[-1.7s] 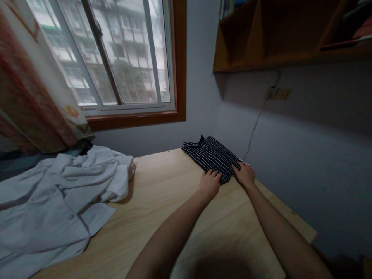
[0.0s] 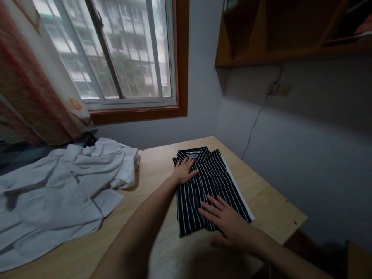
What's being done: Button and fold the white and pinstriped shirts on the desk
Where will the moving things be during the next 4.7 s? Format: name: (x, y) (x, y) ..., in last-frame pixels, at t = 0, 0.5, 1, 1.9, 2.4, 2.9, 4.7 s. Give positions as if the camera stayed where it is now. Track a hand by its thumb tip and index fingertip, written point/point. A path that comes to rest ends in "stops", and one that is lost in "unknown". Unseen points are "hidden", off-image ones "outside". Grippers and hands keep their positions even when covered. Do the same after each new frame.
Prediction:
folded black pinstriped shirt stacked with a white one: (206, 188) (206, 191) (209, 158) (198, 170) stops
white long-sleeved button-up shirt: (67, 183) (67, 183) (67, 183) (67, 183) (52, 181) (132, 236) (188, 207)
left hand: (198, 170)/(194, 159) (204, 253)/(214, 217) (219, 186)/(221, 173) (117, 188)/(105, 173) (47, 172)/(62, 166) outside (117, 148)/(122, 146)
right hand: (211, 243)/(198, 211) (220, 232)/(216, 207) (229, 177)/(224, 165) (233, 171)/(229, 164) (237, 170)/(234, 166) (177, 227)/(177, 194) (236, 138)/(230, 137)

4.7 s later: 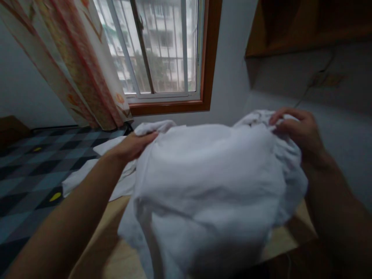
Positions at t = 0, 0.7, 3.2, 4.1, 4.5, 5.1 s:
white long-sleeved button-up shirt: (212, 186) (207, 163) (191, 202) (191, 202) (189, 201) (188, 201)
left hand: (160, 129)/(161, 129) (172, 202)/(175, 189) (106, 193)/(96, 204) (123, 193)/(119, 194) unknown
right hand: (267, 126)/(260, 126) (224, 201)/(217, 189) (208, 214)/(199, 193) unknown

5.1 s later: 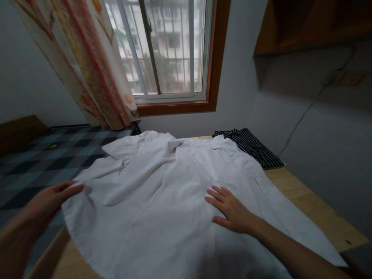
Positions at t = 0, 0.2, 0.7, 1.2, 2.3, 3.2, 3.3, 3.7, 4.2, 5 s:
white long-sleeved button-up shirt: (192, 203) (204, 206) (208, 205) (216, 203) (202, 202) (200, 203) (199, 204) (206, 209) stops
left hand: (93, 183)/(85, 186) (175, 229)/(174, 228) (206, 254)/(209, 252) (219, 238)/(227, 225) (192, 169)/(194, 161) (168, 176)/(166, 173) (171, 175)/(172, 173) (201, 184)/(204, 184) (197, 176)/(198, 178) (122, 114)/(121, 113)
right hand: (213, 220)/(206, 200) (214, 216)/(206, 200) (222, 196)/(217, 190) (261, 189)/(264, 180) (199, 221)/(191, 214) (222, 195)/(217, 188) (209, 180)/(205, 174) (202, 172)/(200, 167) (210, 164)/(209, 162) (202, 171)/(197, 168)

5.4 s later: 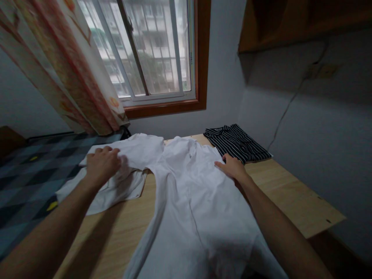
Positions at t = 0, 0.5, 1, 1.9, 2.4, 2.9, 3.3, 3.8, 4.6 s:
left hand: (121, 157)/(119, 153) (198, 174)/(198, 167) (193, 168)/(193, 158) (197, 176)/(195, 167) (196, 174)/(194, 165) (192, 174)/(191, 164) (191, 176)/(189, 162) (195, 174)/(191, 163) (196, 174)/(184, 162)
right hand: (216, 163)/(221, 159) (208, 167)/(206, 165) (192, 168)/(189, 165) (219, 163)/(221, 154) (227, 167)/(223, 166) (216, 175)/(214, 165) (203, 178)/(201, 174) (232, 138)/(230, 137) (267, 142)/(261, 145)

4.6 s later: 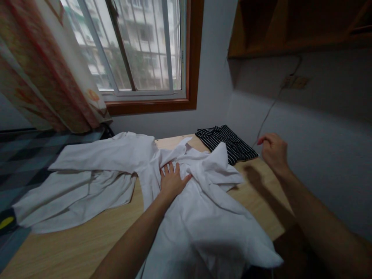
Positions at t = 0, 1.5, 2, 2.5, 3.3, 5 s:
white long-sleeved button-up shirt: (195, 205) (198, 206) (200, 207) (191, 204) (195, 200) (188, 198)
left hand: (190, 175)/(177, 163) (198, 186)/(195, 170) (204, 189)/(198, 171) (182, 179)/(181, 167) (177, 202)/(177, 181) (157, 148)/(160, 144)
right hand: (258, 143)/(252, 145) (257, 111)/(255, 102) (252, 160)/(249, 157) (198, 161)/(197, 159) (204, 162)/(203, 161) (219, 145)/(219, 141)

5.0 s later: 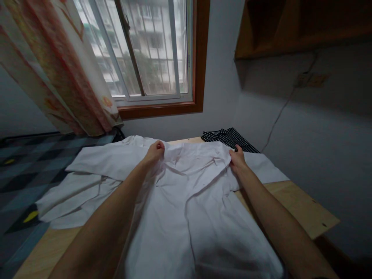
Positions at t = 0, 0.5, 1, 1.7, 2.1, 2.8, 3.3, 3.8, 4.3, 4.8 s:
left hand: (163, 151)/(165, 147) (173, 162)/(176, 154) (167, 159)/(166, 155) (183, 154)/(182, 150) (184, 159)/(184, 150) (179, 154)/(180, 152) (186, 157)/(186, 154) (183, 157)/(184, 158) stops
right hand: (225, 149)/(226, 144) (216, 162)/(213, 155) (224, 160)/(227, 160) (198, 154)/(198, 149) (196, 162)/(196, 153) (187, 158)/(188, 155) (191, 156)/(190, 157) (188, 155)/(185, 154) (187, 156)/(185, 157) (188, 159)/(191, 158)

